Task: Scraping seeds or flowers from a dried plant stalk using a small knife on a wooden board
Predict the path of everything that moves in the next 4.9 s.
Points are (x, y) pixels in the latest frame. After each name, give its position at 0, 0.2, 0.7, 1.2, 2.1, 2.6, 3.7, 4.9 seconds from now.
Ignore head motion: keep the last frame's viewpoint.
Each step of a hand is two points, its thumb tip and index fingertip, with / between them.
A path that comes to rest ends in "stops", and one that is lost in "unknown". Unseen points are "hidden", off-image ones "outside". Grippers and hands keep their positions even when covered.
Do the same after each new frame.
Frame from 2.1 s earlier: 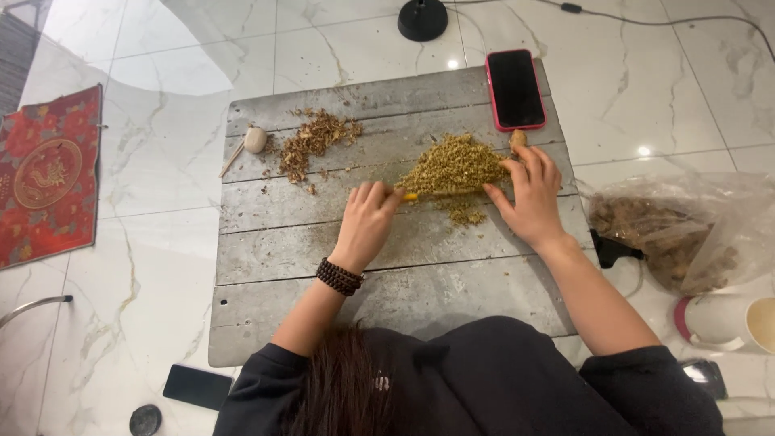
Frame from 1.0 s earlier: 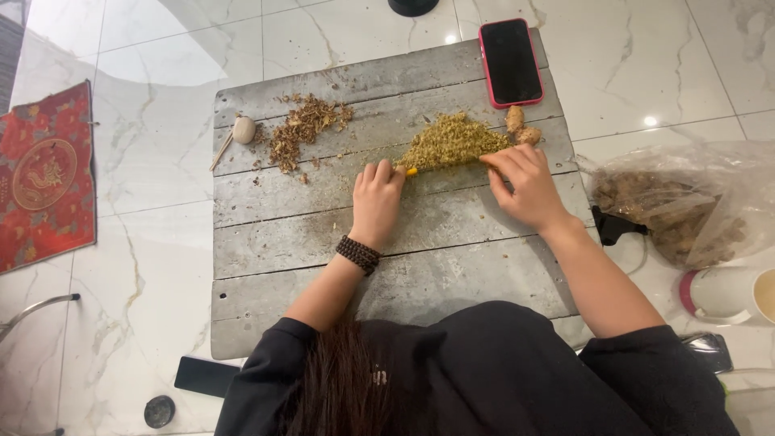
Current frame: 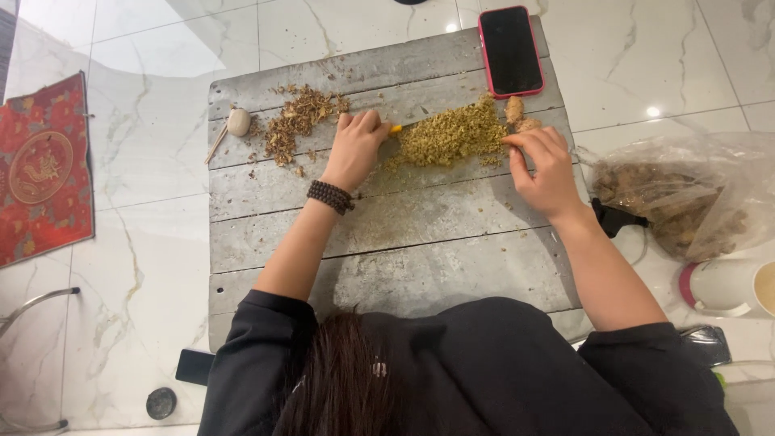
small knife with yellow handle: (408, 125) (397, 141) (408, 174) (409, 167) stops
pile of chopped yellow-green plant bits: (453, 134) (444, 150) (441, 137) stops
left hand: (389, 134)/(386, 133) (371, 145)/(370, 145) (379, 182)/(382, 174) (374, 168)/(383, 166) (379, 167)/(381, 168) (378, 169)/(383, 165) (381, 173)/(388, 166) (383, 167)/(384, 164)
right hand: (512, 148)/(503, 141) (508, 146)/(499, 142) (470, 167)/(477, 162) (460, 166)/(476, 166) (457, 167)/(474, 167) (459, 163)/(475, 162) stops

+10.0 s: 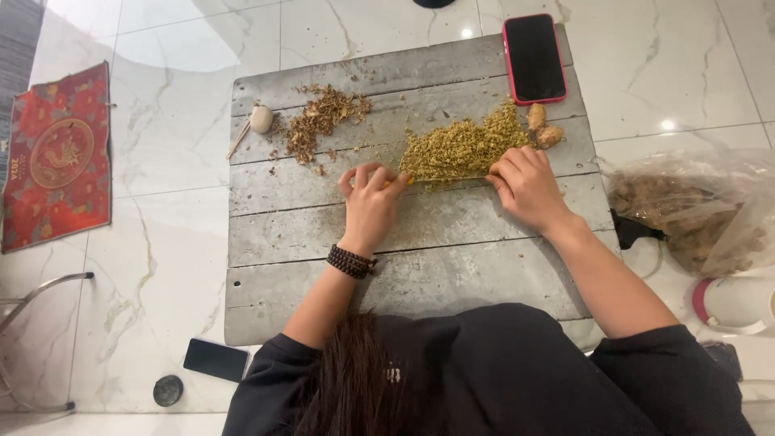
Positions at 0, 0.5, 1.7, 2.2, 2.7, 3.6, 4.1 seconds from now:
left hand: (402, 186)/(408, 180) (400, 185)/(410, 181) (399, 179)/(412, 170) (394, 184)/(401, 170) (388, 178)/(400, 172) (396, 178)/(404, 170) (405, 177)/(406, 174)

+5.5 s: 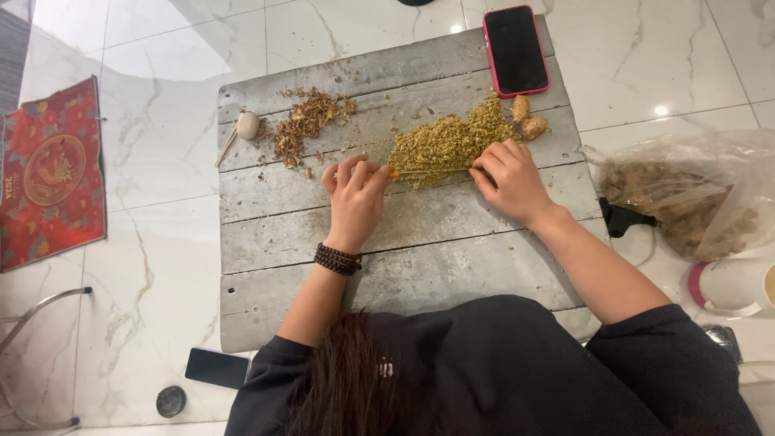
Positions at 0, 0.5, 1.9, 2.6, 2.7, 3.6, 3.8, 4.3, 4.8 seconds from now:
small knife with yellow handle: (406, 173) (405, 175) (406, 176) (403, 180) (401, 176) (395, 180) (390, 181) (390, 178) (396, 178)
left hand: (388, 175)/(391, 171) (385, 177)/(391, 173) (389, 182)/(393, 174) (383, 178)/(388, 174) (388, 177)/(392, 173) (380, 186)/(384, 177) (373, 186)/(376, 177) (378, 180)/(381, 177) (377, 185)/(386, 178)
right hand: (471, 169)/(475, 168) (470, 169)/(474, 168) (469, 172)/(473, 169) (469, 170)/(474, 169) (464, 167)/(471, 167) (455, 171)/(462, 171) (451, 168)/(458, 169) (450, 169)/(457, 166) (454, 170)/(466, 170)

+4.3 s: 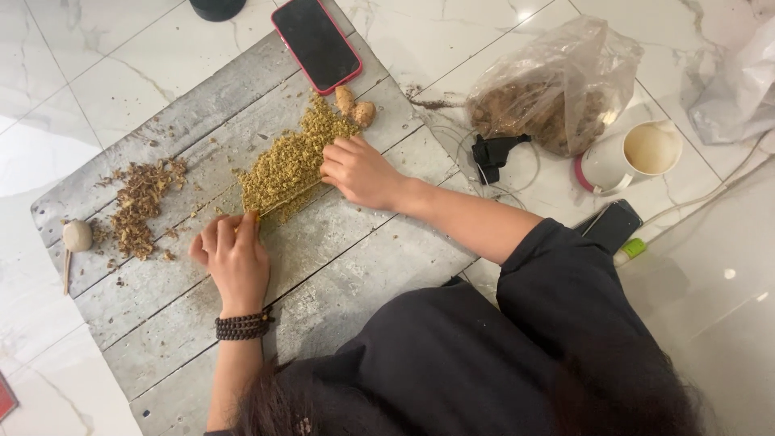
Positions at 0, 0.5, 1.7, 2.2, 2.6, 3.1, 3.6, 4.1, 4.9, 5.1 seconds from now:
small knife with yellow handle: (266, 212) (269, 211) (271, 211) (267, 210) (266, 212) (271, 212) (269, 211) (271, 211) (273, 223) (284, 232)
left hand: (254, 219)/(256, 215) (254, 225)/(260, 214) (262, 220)/(265, 212) (245, 226)/(250, 210) (252, 222)/(256, 216) (255, 226)/(261, 217) (258, 225)/(265, 211) (261, 232)/(261, 210) (264, 235)/(266, 221) (277, 236)/(277, 220)
right hand: (320, 177)/(328, 171) (322, 178)/(335, 173) (330, 174)/(333, 171) (336, 177)/(337, 174) (333, 176)/(335, 174) (333, 172)/(335, 171) (330, 177)/(328, 173) (280, 136)/(269, 81) (457, 95)/(470, 64) (345, 138)/(327, 111)

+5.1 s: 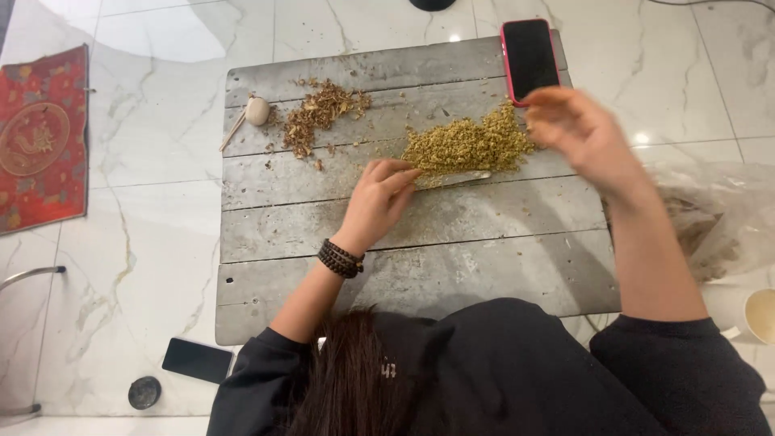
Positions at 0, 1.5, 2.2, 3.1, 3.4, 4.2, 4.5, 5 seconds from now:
small knife with yellow handle: (426, 184) (418, 175) (418, 175) (418, 175) (420, 176) (423, 168) (424, 169) (416, 157)
left hand: (413, 185)/(419, 171) (433, 206)/(453, 202) (432, 202)/(451, 200) (434, 207)/(456, 204) (391, 179)/(400, 162) (385, 177)/(397, 165) (389, 179)/(398, 167) (381, 160)/(389, 156)
right hand: (534, 128)/(528, 96) (502, 49)/outside (586, 42)/(580, 43) (588, 35)/(578, 43) (559, 41)/(557, 20) (474, 159)/(475, 157) (479, 160)/(480, 158) (470, 155)/(474, 152)

